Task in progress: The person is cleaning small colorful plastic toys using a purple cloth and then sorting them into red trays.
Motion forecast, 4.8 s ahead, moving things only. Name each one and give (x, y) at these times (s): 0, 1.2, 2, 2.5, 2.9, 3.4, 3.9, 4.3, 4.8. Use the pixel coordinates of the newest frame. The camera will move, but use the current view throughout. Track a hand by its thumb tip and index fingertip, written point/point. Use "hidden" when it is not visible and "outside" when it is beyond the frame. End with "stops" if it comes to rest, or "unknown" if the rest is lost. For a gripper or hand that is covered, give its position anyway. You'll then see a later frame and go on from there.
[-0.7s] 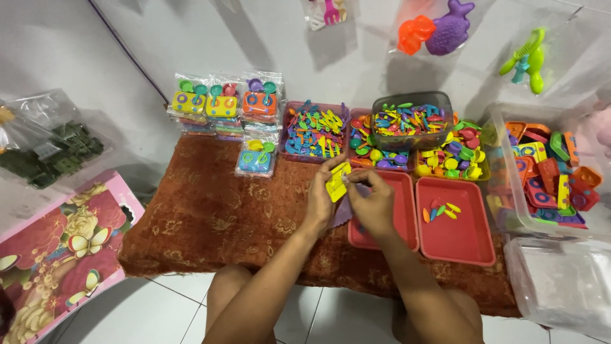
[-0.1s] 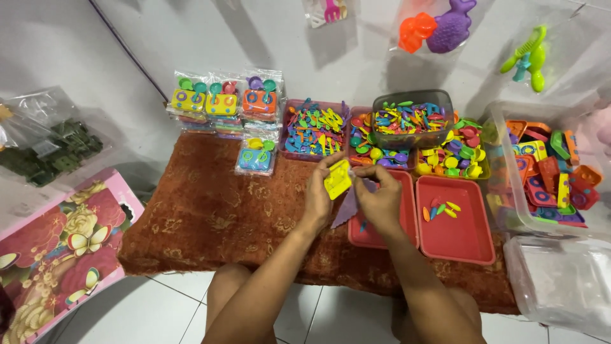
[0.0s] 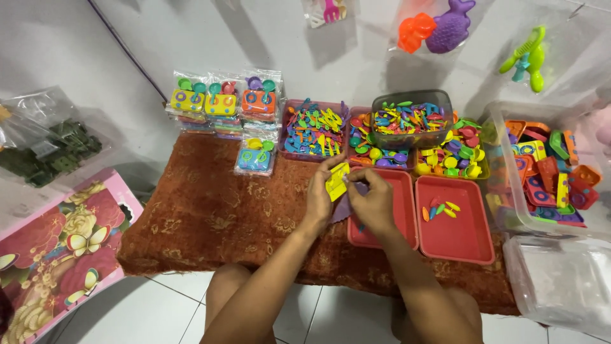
yellow toy stove: (337, 183) (332, 177) (342, 182) (347, 188) (347, 189) (352, 198) (335, 207) (324, 203) (324, 203)
purple cloth: (344, 205) (342, 205) (348, 211) (351, 214) (354, 212) (363, 209) (372, 201) (378, 180) (335, 172)
left hand: (329, 174)/(342, 155) (325, 173)/(338, 155) (343, 180)/(355, 159) (342, 169)/(355, 165) (342, 163)/(353, 175) (348, 168)/(361, 193) (340, 213)/(324, 197) (359, 203)/(351, 217) (330, 163)/(325, 168)
right hand: (349, 185)/(350, 182) (351, 185)/(351, 183) (350, 184)/(354, 180) (358, 183)/(357, 177) (357, 183)/(355, 180) (355, 180)/(355, 179) (381, 172)/(388, 166) (393, 163)/(401, 161) (420, 155)/(425, 152)

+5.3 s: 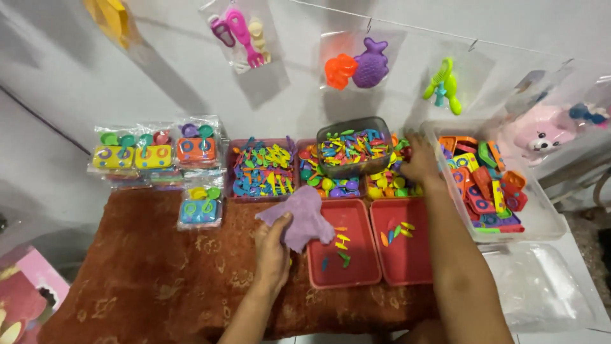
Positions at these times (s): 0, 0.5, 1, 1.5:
purple cloth: (300, 218) (312, 228) stops
left hand: (284, 219)/(293, 213) (301, 227)/(310, 223) (296, 224)/(302, 220) (301, 220)/(292, 231)
right hand: (404, 163)/(407, 133) (400, 180)/(403, 166) (407, 164)/(410, 161) (403, 139)/(409, 143)

